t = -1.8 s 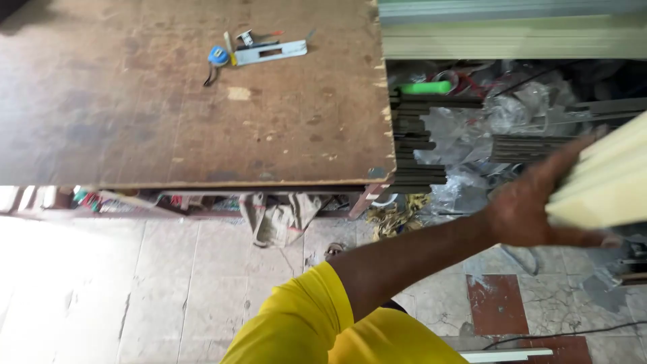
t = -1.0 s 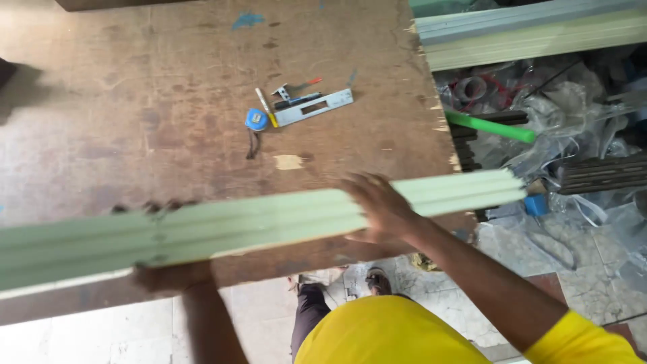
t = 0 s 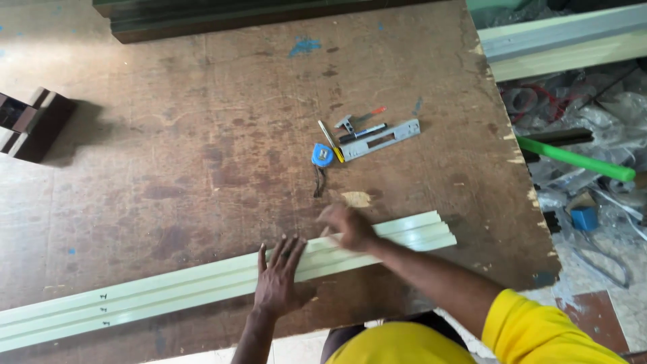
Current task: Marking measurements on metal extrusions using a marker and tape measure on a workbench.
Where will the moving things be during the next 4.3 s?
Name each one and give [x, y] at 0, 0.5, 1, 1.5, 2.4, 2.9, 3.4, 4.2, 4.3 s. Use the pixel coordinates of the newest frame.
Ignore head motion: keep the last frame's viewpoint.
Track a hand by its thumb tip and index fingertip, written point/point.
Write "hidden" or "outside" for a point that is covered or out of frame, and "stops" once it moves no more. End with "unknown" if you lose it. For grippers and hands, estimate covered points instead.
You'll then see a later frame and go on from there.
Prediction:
cream metal extrusion: [202, 297] [213, 273] [263, 300] [262, 300] [243, 301] [192, 306] [270, 291] [214, 301] [205, 299]
cream metal extrusion: [202, 284] [214, 260] [180, 269] stops
cream metal extrusion: [202, 272] [215, 248] [177, 255] stops
small metal bracket: [346, 123] [358, 107] [480, 255] [455, 265] [450, 272] [455, 276] [457, 277] stops
yellow-capped pen: [332, 142] [332, 142] [332, 142] [332, 142] [332, 142] [320, 135] [376, 139] [415, 198] [402, 199]
left hand: [312, 282]/[298, 234] [326, 270]/[325, 247] [394, 280]/[396, 268] [455, 276]/[450, 259] [454, 277]/[447, 265] [451, 286]/[445, 275] [444, 286]/[446, 275] [461, 284]/[453, 273] [459, 284]/[452, 277]
right hand: [330, 234]/[322, 212] [363, 112]/[364, 108] [480, 247]/[483, 244] [457, 265]/[453, 254] [456, 248]/[457, 242] [322, 138]/[314, 128] [378, 136]/[376, 134] [412, 189]/[415, 184] [389, 177]/[391, 170]

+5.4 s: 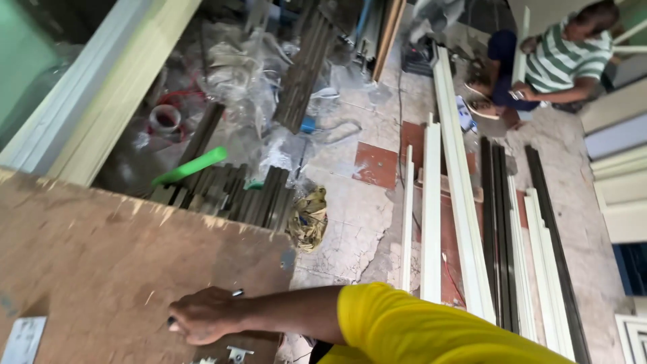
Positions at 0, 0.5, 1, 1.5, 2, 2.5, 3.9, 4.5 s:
small metal bracket: hidden hidden hidden [248, 339] [249, 339] [248, 341] [245, 320] [244, 315]
black marker: [207, 307] [167, 306] [147, 328] [272, 238] [272, 310] [263, 323] [255, 302] [260, 297]
black marker cap: [173, 323] [148, 327] [124, 332] [130, 344] stops
right hand: [173, 337]/[179, 322] outside/[119, 346] [181, 319]/[162, 312] [280, 246]/[272, 242] [267, 319]/[268, 309] [266, 327]/[257, 320] [264, 311]/[248, 293] [259, 298]/[254, 291]

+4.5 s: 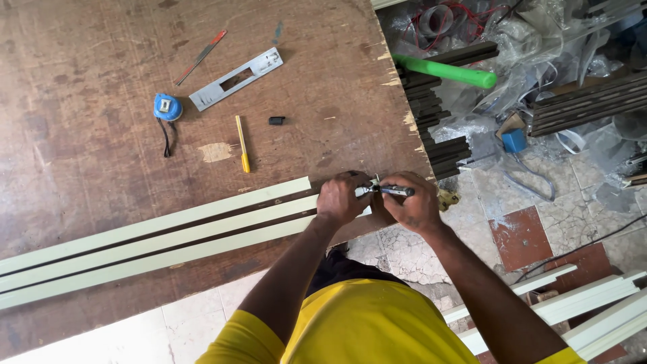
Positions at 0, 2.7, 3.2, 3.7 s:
cream metal extrusion: [157, 243] hidden [324, 193] [324, 193]
small metal bracket: [371, 187] hidden [397, 175] [397, 175]
black marker: [395, 190] outside hidden hidden
right hand: [384, 189]/[385, 181] outside unknown

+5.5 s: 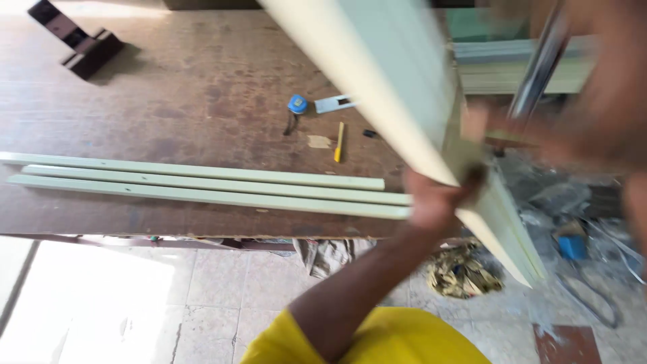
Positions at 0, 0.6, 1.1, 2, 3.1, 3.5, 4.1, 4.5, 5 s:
cream metal extrusion: [182, 170] [182, 170] [182, 170] [182, 170] [303, 188] [305, 190] [302, 194] [300, 196] [295, 194]
cream metal extrusion: [374, 101] [210, 152] [242, 138] [274, 136] [301, 162] stops
cream metal extrusion: [399, 86] [214, 147] [244, 136] [274, 136] [296, 159] stops
cream metal extrusion: [425, 76] [213, 137] [245, 128] [275, 129] [298, 152] stops
small metal bracket: [480, 222] [480, 222] [480, 222] [480, 222] [466, 206] [457, 207] stops
black marker: hidden [408, 165] [388, 154] [366, 162] [490, 190] [501, 189] [516, 183] [504, 190] [488, 192]
left hand: [475, 172]/[449, 149] [175, 148]/[190, 141] [304, 148]/[312, 128] [333, 126]/[341, 112] [443, 207]/[443, 194] [463, 206]/[460, 196] stops

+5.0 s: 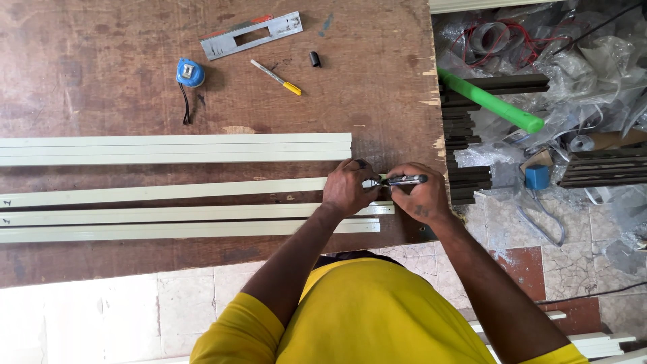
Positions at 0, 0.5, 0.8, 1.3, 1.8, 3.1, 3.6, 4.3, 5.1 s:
cream metal extrusion: [152, 159] [152, 159] [147, 159] [185, 171] [178, 173] [176, 170] [175, 170] [189, 170] [189, 170]
cream metal extrusion: [152, 150] [152, 150] [152, 150] [152, 150] [152, 150] [152, 150] [152, 150] [149, 151] [201, 154]
small metal bracket: [377, 182] [380, 183] [398, 178] [381, 175] [381, 174] [376, 174] [374, 175] [409, 179] [404, 161]
black marker: [405, 180] [400, 182] [417, 178] [395, 173] [416, 173] [409, 173] [404, 174] [425, 183] [421, 165]
left hand: [376, 190]/[374, 178] [376, 191]/[373, 176] [339, 172]/[343, 161] [368, 180]/[366, 167] [377, 179]/[374, 167] [371, 184]/[372, 167] [370, 184]/[371, 166] [340, 167]/[343, 158] [399, 168]/[398, 156]
right hand: [391, 187]/[391, 177] [390, 179]/[395, 168] [401, 182]/[407, 172] [381, 176]/[390, 165] [398, 172]/[399, 169] [389, 168]/[391, 170] [386, 180]/[387, 170] [412, 182]/[420, 170] [412, 168]/[414, 152]

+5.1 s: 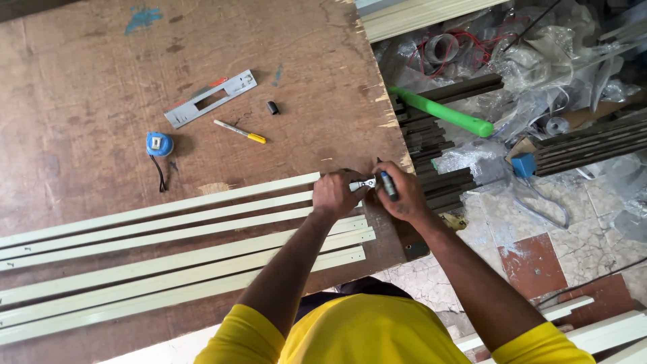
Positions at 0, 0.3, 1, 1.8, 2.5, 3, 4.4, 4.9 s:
cream metal extrusion: [136, 213] [136, 213] [136, 213] [166, 212] [168, 210] [167, 211] [164, 204] [123, 201]
small metal bracket: [369, 183] [369, 184] [370, 185] [343, 172] [351, 170] [352, 171] [355, 171] [394, 168]
black marker: [387, 182] [404, 180] [405, 170] [355, 167] [373, 161] [383, 152] [370, 169] [414, 175]
left hand: [367, 189]/[364, 178] [363, 192]/[362, 180] [363, 195]/[361, 180] [347, 179]/[341, 162] [345, 177]/[344, 165] [346, 179]/[343, 165] [324, 184]/[327, 169] [332, 181]/[337, 165]
right hand: [379, 187]/[377, 172] [386, 177]/[386, 175] [380, 174]/[385, 170] [353, 174]/[353, 157] [360, 163]/[362, 158] [362, 160]/[368, 157] [365, 177]/[362, 160] [397, 175]/[404, 161]

